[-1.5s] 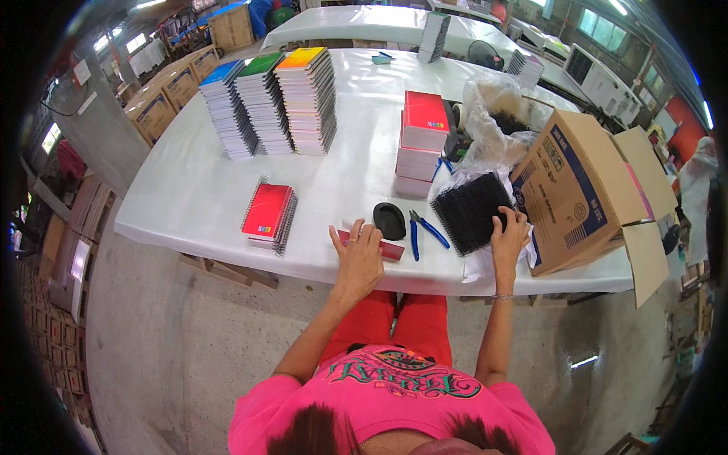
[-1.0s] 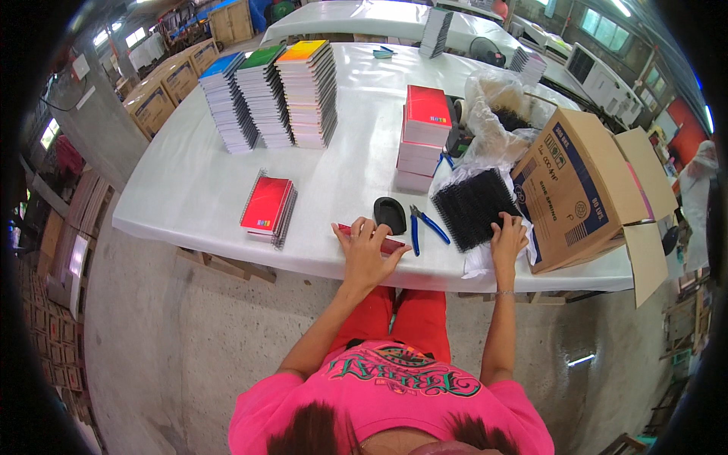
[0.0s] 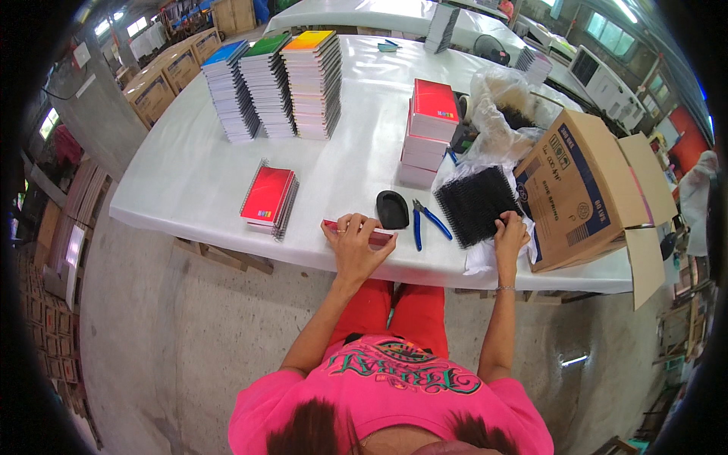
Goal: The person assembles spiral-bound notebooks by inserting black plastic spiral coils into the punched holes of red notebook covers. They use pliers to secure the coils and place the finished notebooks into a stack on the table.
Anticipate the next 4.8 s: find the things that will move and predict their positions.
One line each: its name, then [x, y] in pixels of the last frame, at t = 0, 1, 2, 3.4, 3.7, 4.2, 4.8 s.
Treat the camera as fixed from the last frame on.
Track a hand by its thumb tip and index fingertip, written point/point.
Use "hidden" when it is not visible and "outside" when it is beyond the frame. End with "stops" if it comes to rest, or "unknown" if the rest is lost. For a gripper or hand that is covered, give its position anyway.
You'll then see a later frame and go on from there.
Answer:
black spiral coil: hidden [517, 230] [412, 235] [409, 224] [408, 237] [411, 247] [400, 253]
left hand: [391, 237]/[377, 228] [393, 237]/[377, 226] [393, 237]/[379, 224] [371, 224]/[362, 203] [367, 233]/[347, 212] [363, 236]/[334, 203] [364, 237]/[337, 203]
right hand: [497, 221]/[502, 214] [522, 211]/[521, 203] [406, 237]/[406, 227] [393, 226]/[399, 222] [398, 228]/[394, 221] [390, 228]/[391, 209] [396, 236]/[395, 227]

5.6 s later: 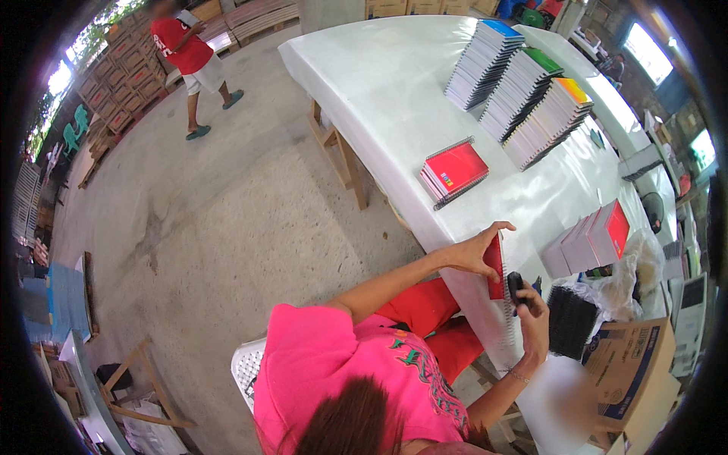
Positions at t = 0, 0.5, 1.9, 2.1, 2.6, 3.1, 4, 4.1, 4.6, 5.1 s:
red notebook: [495, 266] [497, 274] [497, 274] [506, 269] [509, 271] [503, 272] [513, 270] [512, 270] [515, 270] [514, 191]
black spiral coil: [507, 303] [509, 305] [504, 286] [514, 265] [515, 267] [517, 275] [521, 264] [521, 265] [525, 264] [535, 182]
blue-handled pliers: [522, 308] [522, 308] [522, 308] [522, 308] [533, 295] [559, 320] [493, 277] [493, 277] [497, 291] [539, 290]
black rubber pad: [516, 288] [516, 287] [512, 264] [531, 247] [525, 251] stops
left hand: [495, 283]/[512, 228] [495, 289]/[514, 234] [494, 284]/[513, 236] [501, 260]/[509, 233] [494, 251]/[497, 243] [495, 255]/[495, 248] [491, 249]/[500, 244] [490, 248]/[499, 244] [492, 255]/[501, 249] [498, 162]/[505, 157]
right hand: [518, 302]/[520, 295] [520, 298]/[522, 290] [514, 272]/[515, 271] [522, 259]/[532, 256] [513, 303]/[538, 299] [561, 334]/[557, 313] [474, 282]/[503, 267] [474, 281]/[502, 266] [499, 280]/[489, 275] [521, 287]/[543, 286]

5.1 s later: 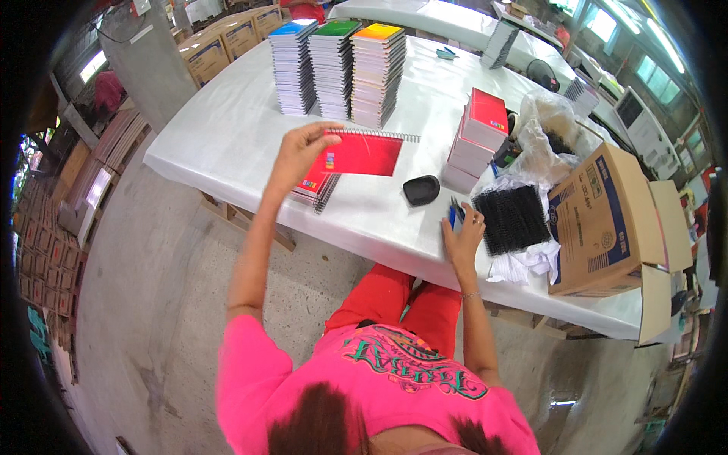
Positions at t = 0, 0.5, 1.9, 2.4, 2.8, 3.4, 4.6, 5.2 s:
red notebook: [359, 154] [309, 155] [317, 173] stops
black spiral coil: [373, 133] [325, 150] [330, 175] stops
left hand: [337, 141]/[342, 131] [327, 123]/[342, 125] [339, 148]/[348, 157] [338, 148]/[350, 147] [337, 147]/[349, 147] [337, 144]/[348, 145] [347, 144]/[349, 145] [351, 146]/[348, 145]

